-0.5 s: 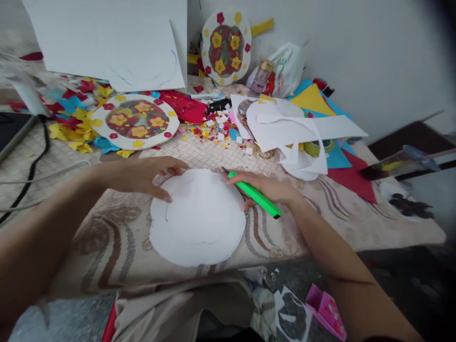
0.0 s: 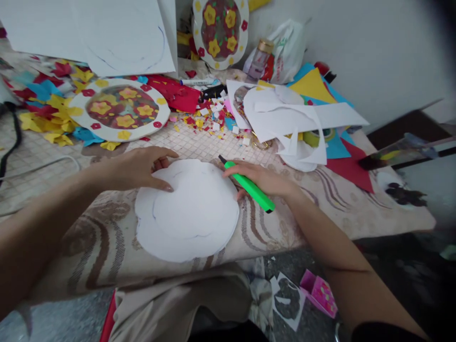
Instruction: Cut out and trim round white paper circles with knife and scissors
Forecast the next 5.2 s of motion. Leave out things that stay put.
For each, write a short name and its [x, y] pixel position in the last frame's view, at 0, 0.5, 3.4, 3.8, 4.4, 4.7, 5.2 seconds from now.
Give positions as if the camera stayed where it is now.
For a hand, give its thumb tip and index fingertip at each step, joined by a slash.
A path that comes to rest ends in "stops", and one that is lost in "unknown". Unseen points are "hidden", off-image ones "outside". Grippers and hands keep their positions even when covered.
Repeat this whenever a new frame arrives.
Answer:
white scalloped paper circle: [187, 210] [186, 190] [185, 164] [186, 168] [187, 147] [195, 145] [196, 179]
green utility knife: [248, 186] [263, 168] [263, 166] [267, 161] [259, 167] [263, 161] [268, 158]
left hand: [173, 188]/[177, 161] [175, 166]/[167, 154] [168, 142]/[166, 133] [170, 146]/[166, 135] [170, 141]/[167, 133] [181, 149]/[177, 135] [177, 149]/[175, 142]
right hand: [235, 196]/[223, 180] [235, 171]/[237, 155] [235, 155]/[229, 150] [243, 151]/[241, 142] [230, 167]/[238, 150] [236, 159]/[248, 145] [242, 155]/[249, 137]

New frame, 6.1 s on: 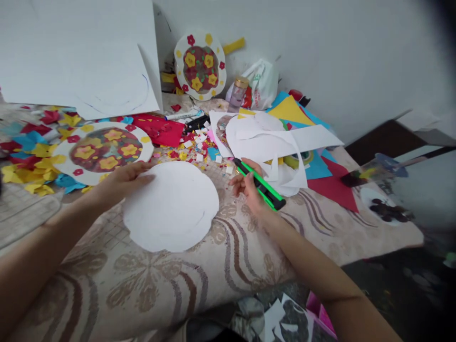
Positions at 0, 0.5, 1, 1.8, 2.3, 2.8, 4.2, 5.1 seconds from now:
white scalloped paper circle: [172, 206] [181, 205] [182, 197] [182, 197] [182, 197] [183, 198] [182, 197] [184, 214]
green utility knife: [260, 183] [261, 210] [252, 216] [243, 222] [245, 229] [252, 220] [247, 226] [250, 194]
left hand: [161, 176]/[160, 171] [202, 245]/[210, 208] [180, 233]/[206, 210] [190, 223]/[208, 206] [190, 224]/[208, 206] [191, 223]/[208, 206] [184, 229]/[202, 202] [193, 249]/[204, 219]
right hand: [250, 171]/[241, 162] [237, 210]/[230, 195] [231, 231]/[217, 222] [220, 233]/[208, 228] [222, 235]/[208, 233] [226, 229]/[216, 225] [222, 234]/[212, 228] [234, 191]/[226, 181]

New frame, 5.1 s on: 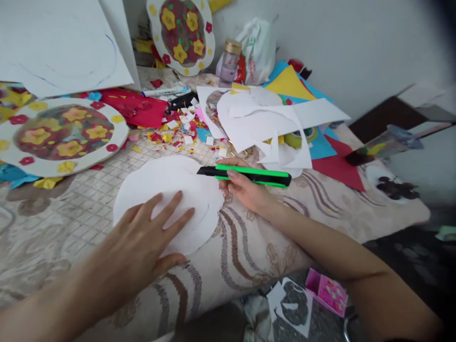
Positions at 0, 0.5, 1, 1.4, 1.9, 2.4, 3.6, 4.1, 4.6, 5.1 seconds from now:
white scalloped paper circle: [168, 205] [159, 217] [150, 222] stops
green utility knife: [247, 175] [268, 198] [261, 223] [258, 223] [259, 224] [257, 225] [258, 223] [260, 218] [261, 217] [271, 223]
left hand: [182, 245]/[194, 210] [184, 240]/[203, 208] [187, 236]/[195, 203] stops
right hand: [227, 172]/[218, 163] [232, 190]/[225, 182] [226, 209]/[221, 198] [224, 211]/[217, 198] [224, 212]/[216, 200] [223, 210]/[214, 200] [225, 208]/[217, 202] [226, 205]/[219, 198] [227, 204]/[220, 197] [229, 212]/[227, 211]

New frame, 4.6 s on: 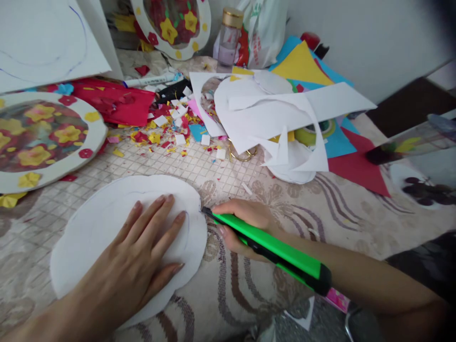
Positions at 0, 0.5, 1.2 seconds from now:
green utility knife: [268, 248] [281, 258] [282, 215]
right hand: [225, 226]/[215, 219] [227, 237]/[224, 236] [231, 203]/[228, 198]

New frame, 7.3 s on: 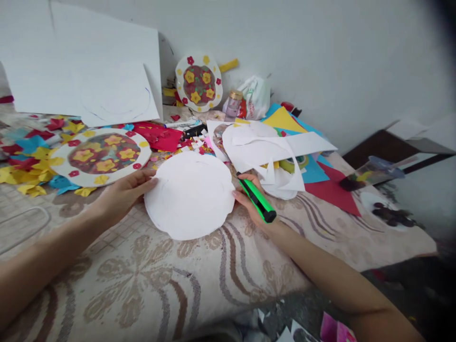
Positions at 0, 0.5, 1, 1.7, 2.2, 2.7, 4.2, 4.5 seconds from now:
white scalloped paper circle: [190, 195] [193, 193] [194, 192] [196, 187] [194, 236] [186, 210] [179, 254] [178, 248]
green utility knife: [256, 198] [258, 197] [258, 196] [251, 201] [251, 202] [254, 197] [253, 214] [253, 212]
left hand: [163, 181]/[160, 177] [158, 175]/[160, 173] [166, 224]/[162, 166] [173, 214]/[163, 166] [168, 193]/[169, 168] [167, 184]/[163, 178] [190, 239]/[212, 227] [189, 238]/[209, 228]
right hand: [232, 191]/[241, 179] [233, 190]/[243, 178] [235, 190]/[243, 178] [226, 202]/[238, 182] [227, 203]/[232, 187] [233, 193]/[235, 182] [227, 212]/[219, 203] [228, 210]/[218, 204]

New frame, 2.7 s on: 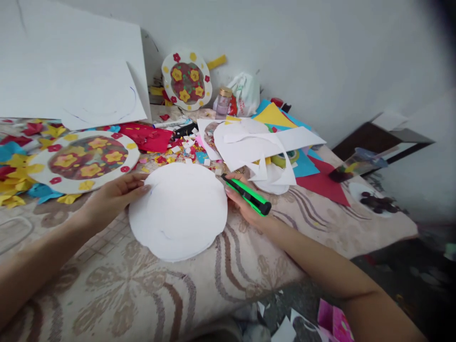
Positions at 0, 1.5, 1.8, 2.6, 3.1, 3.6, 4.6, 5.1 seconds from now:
white scalloped paper circle: [178, 211] [171, 257] [171, 251] [171, 256] [171, 257] stops
green utility knife: [247, 194] [246, 210] [246, 208] [239, 219] [238, 232] [238, 240] [239, 224] [239, 232]
left hand: [156, 186]/[153, 180] [183, 241]/[205, 227] [182, 239]/[202, 228] [183, 240]/[203, 231] [183, 240]/[204, 230] [183, 240]/[203, 232] stops
right hand: [226, 191]/[227, 180] [221, 210]/[212, 202] [221, 208]/[211, 203] [214, 213]/[204, 206] [212, 221]/[199, 210] [215, 222]/[200, 215] [216, 215]/[205, 207] [216, 220]/[202, 213]

